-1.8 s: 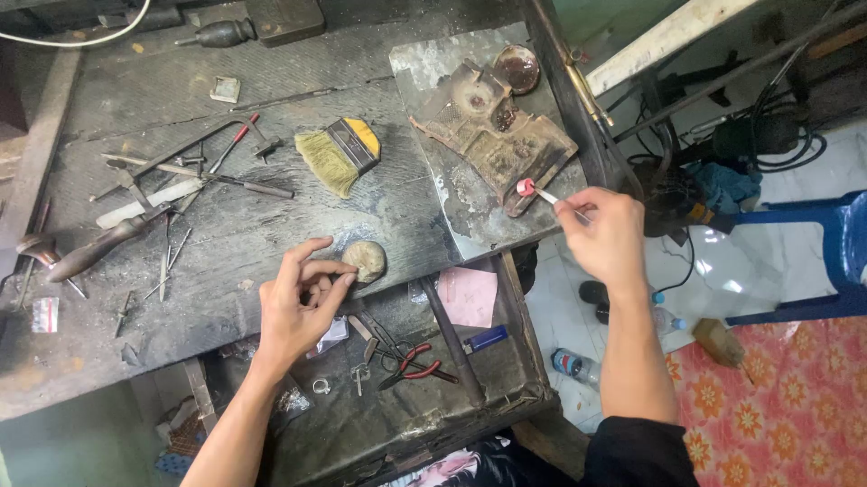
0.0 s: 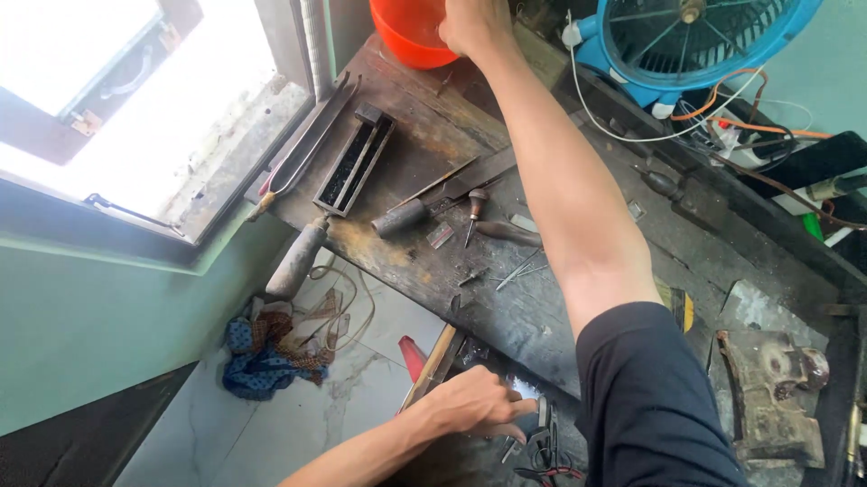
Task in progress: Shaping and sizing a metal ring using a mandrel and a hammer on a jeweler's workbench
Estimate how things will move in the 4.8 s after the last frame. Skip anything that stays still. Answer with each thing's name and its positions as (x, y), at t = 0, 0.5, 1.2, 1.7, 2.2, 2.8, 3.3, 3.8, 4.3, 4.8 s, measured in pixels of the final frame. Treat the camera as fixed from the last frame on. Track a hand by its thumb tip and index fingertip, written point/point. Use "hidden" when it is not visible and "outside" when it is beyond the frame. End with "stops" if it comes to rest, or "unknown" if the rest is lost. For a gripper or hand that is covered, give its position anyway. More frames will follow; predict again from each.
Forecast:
silver ring band: hidden hidden (577, 166) outside (657, 419) (612, 389) (626, 396) (630, 416) (638, 405) hidden
metal tweezers: hidden hidden (597, 184) outside (644, 426) (713, 416) (725, 425) stops
left hand: (525, 444)/(519, 406) (530, 438)/(531, 396) (545, 443)/(542, 406) (551, 422)/(563, 394) (561, 416)/(573, 398) (588, 407)/(601, 396) (634, 411)/(637, 399) (649, 438)/(638, 423) (642, 421)/(662, 396) (656, 390)/(655, 387)

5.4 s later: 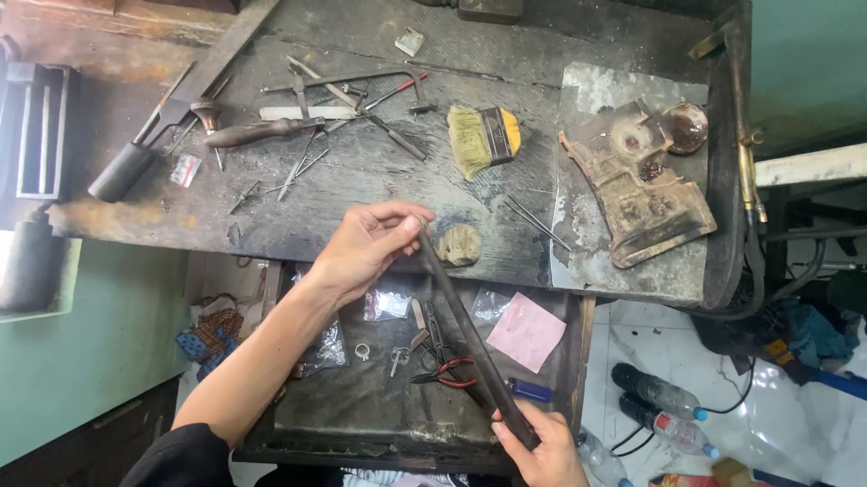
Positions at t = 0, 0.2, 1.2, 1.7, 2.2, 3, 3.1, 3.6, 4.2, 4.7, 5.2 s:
silver ring band: hidden hidden (430, 215) (360, 244) (274, 279) (317, 243) (336, 232) (394, 221) (411, 219) (432, 222) (432, 246)
tapered steel ring mandrel: (474, 341) (472, 341) (425, 262) (343, 285) (232, 315) (298, 267) (322, 258) (391, 252) (403, 254) (419, 250) (415, 256)
small jeweler's hammer: (443, 365) (443, 365) (443, 365) (443, 365) (443, 365) (443, 365) (443, 365) (443, 365) (447, 340) (459, 341) (469, 247)
red-handled pliers: (446, 373) (446, 373) (446, 373) (446, 373) (446, 373) (446, 373) (446, 373) (455, 348) (484, 310) stops
jeweler's saw with wooden handle: (295, 118) (295, 118) (295, 118) (295, 118) (281, 117) (298, 94) stops
left hand: (419, 226)/(431, 217) (430, 252)/(436, 241) (413, 198)/(449, 225) (344, 229)/(378, 252) (230, 272)/(299, 273) (294, 227)/(334, 253) (318, 214)/(354, 241) (382, 207)/(412, 232) (402, 202)/(429, 230) (421, 202)/(450, 235) (423, 230)/(441, 242)
right hand: (497, 425)/(497, 424) (488, 413)/(487, 413) (387, 433)/(435, 337) (418, 265)/(424, 229) (241, 134)/(252, 129) (430, 245)/(430, 246) (435, 337)/(438, 324) (465, 344)/(469, 329) (454, 348)/(464, 336) (477, 361)/(466, 349) (499, 264)/(479, 253)

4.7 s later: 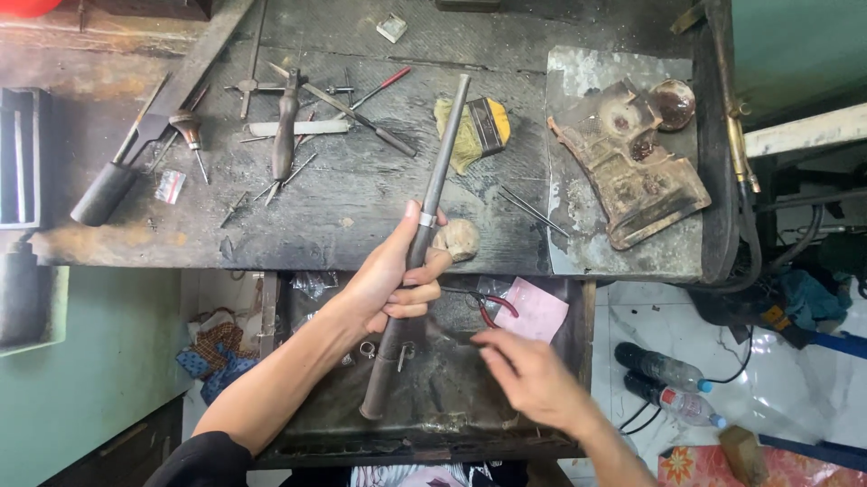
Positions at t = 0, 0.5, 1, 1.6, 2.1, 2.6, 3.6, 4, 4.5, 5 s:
silver ring band: (427, 219) (428, 243) (427, 249) (432, 244) (435, 248) (434, 246) (420, 245) stops
tapered steel ring mandrel: (417, 249) (420, 258) (421, 260) (425, 257) (431, 256) (428, 257) (411, 271) (409, 274) (404, 281) (403, 280)
small jeweler's hammer: (463, 337) (463, 240) (475, 205) (510, 181) (527, 181) (509, 198) (479, 241) (538, 188) (537, 195) (532, 202)
left hand: (415, 200)/(446, 231) (418, 228)/(437, 239) (419, 232)/(434, 247) (420, 234)/(430, 244) (424, 237)/(431, 242) (422, 237)/(424, 247) (406, 226)/(419, 245) (409, 229)/(437, 248) (405, 233)/(429, 260) (407, 230)/(422, 256)
right hand: (483, 356)/(471, 344) (499, 256)/(477, 247) (507, 233)/(483, 221) (514, 229)/(496, 220) (539, 230)/(524, 221) (537, 228)/(524, 223) (518, 236)/(509, 233) (520, 230)/(513, 228) (516, 233)/(507, 230) (509, 242)/(502, 242)

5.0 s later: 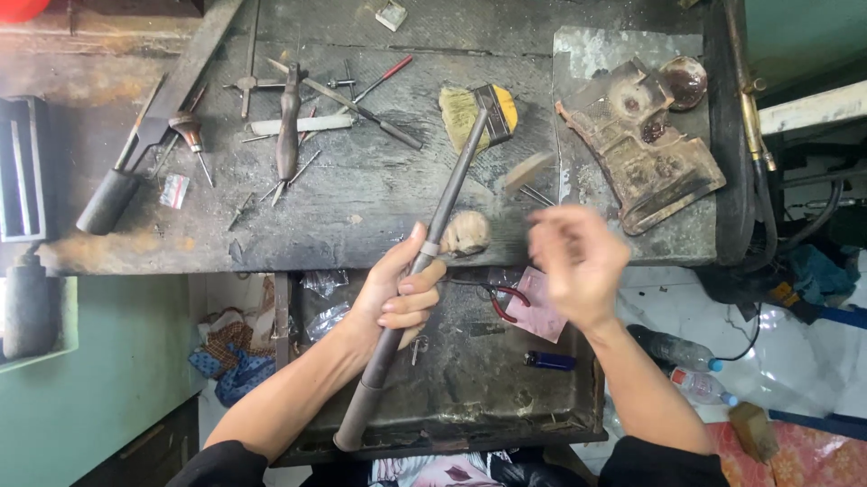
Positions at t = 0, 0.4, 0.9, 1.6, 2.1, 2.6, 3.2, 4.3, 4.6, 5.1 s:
silver ring band: (429, 249) (425, 250) (424, 253) (441, 202) (442, 200) (443, 196) (442, 201) stops
tapered steel ring mandrel: (416, 280) (413, 281) (411, 284) (445, 275) (445, 271) (438, 277) (437, 284) stops
small jeweler's hammer: (547, 196) (483, 249) (487, 252) (482, 344) (501, 226) (542, 200) (501, 227) (563, 202) (562, 211) (563, 213)
left hand: (417, 228)/(434, 255) (418, 224)/(442, 253) (421, 225)/(442, 259) (429, 185)/(444, 221) (427, 194)/(461, 222) (430, 183)/(455, 212) (432, 193)/(455, 225) (429, 190)/(457, 208) stops
right hand: (522, 236)/(515, 237) (510, 242)/(505, 244) (511, 248)/(505, 249) (430, 452)/(469, 393) (522, 262)/(500, 249) (548, 242)/(529, 240) (536, 245)/(523, 249) (554, 245)/(538, 251) stops

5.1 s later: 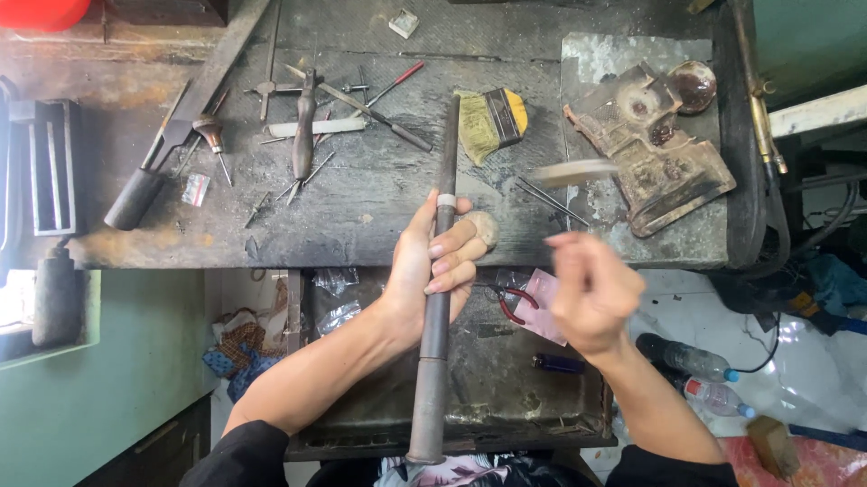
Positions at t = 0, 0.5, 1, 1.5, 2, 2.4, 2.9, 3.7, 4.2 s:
tapered steel ring mandrel: (439, 280) (434, 278) (441, 274) (443, 255) (445, 271) (444, 266) (445, 267) (442, 275) (443, 275)
small jeweler's hammer: (569, 210) (566, 213) (544, 283) (514, 250) (495, 229) (568, 202) (564, 206) (513, 219) (516, 220)
left hand: (440, 192)/(460, 208) (436, 192)/(451, 210) (437, 191)/(461, 201) (420, 178)/(459, 199) (437, 181)/(454, 229) (434, 181)/(458, 219) (434, 185)/(439, 244) (431, 192)/(453, 219) (434, 190)/(460, 211)
right hand: (564, 244)/(549, 246) (556, 246)/(541, 247) (507, 326)/(510, 331) (515, 295)/(500, 292) (529, 249)/(517, 245) (559, 242)/(542, 238) (557, 245)/(543, 243) (548, 248)/(533, 250) (550, 250)/(538, 256)

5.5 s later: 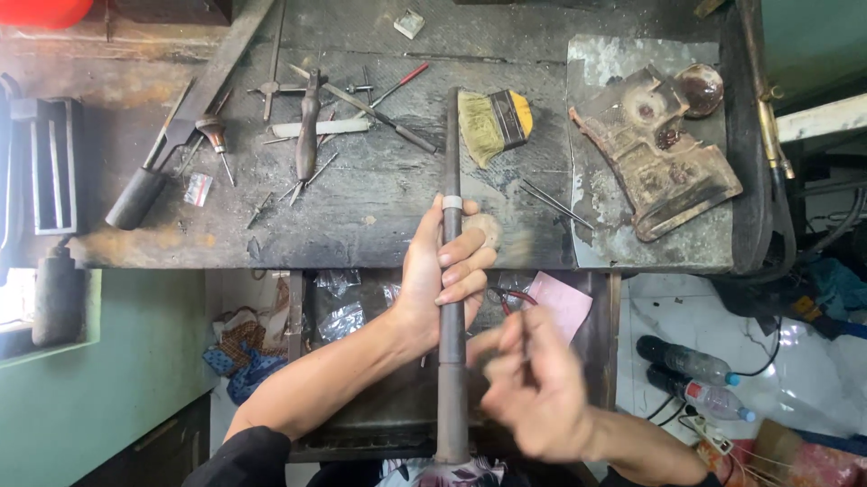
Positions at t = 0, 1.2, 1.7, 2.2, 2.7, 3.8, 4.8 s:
small jeweler's hammer: (523, 331) (515, 233) (512, 240) (509, 238) (534, 227) (516, 237) (507, 250)
right hand: (522, 336)/(521, 341) (553, 258)/(539, 256) (553, 265)/(542, 262) (560, 261)/(546, 267) (570, 261)/(556, 272) (553, 263)/(544, 269) (533, 278)/(520, 280)

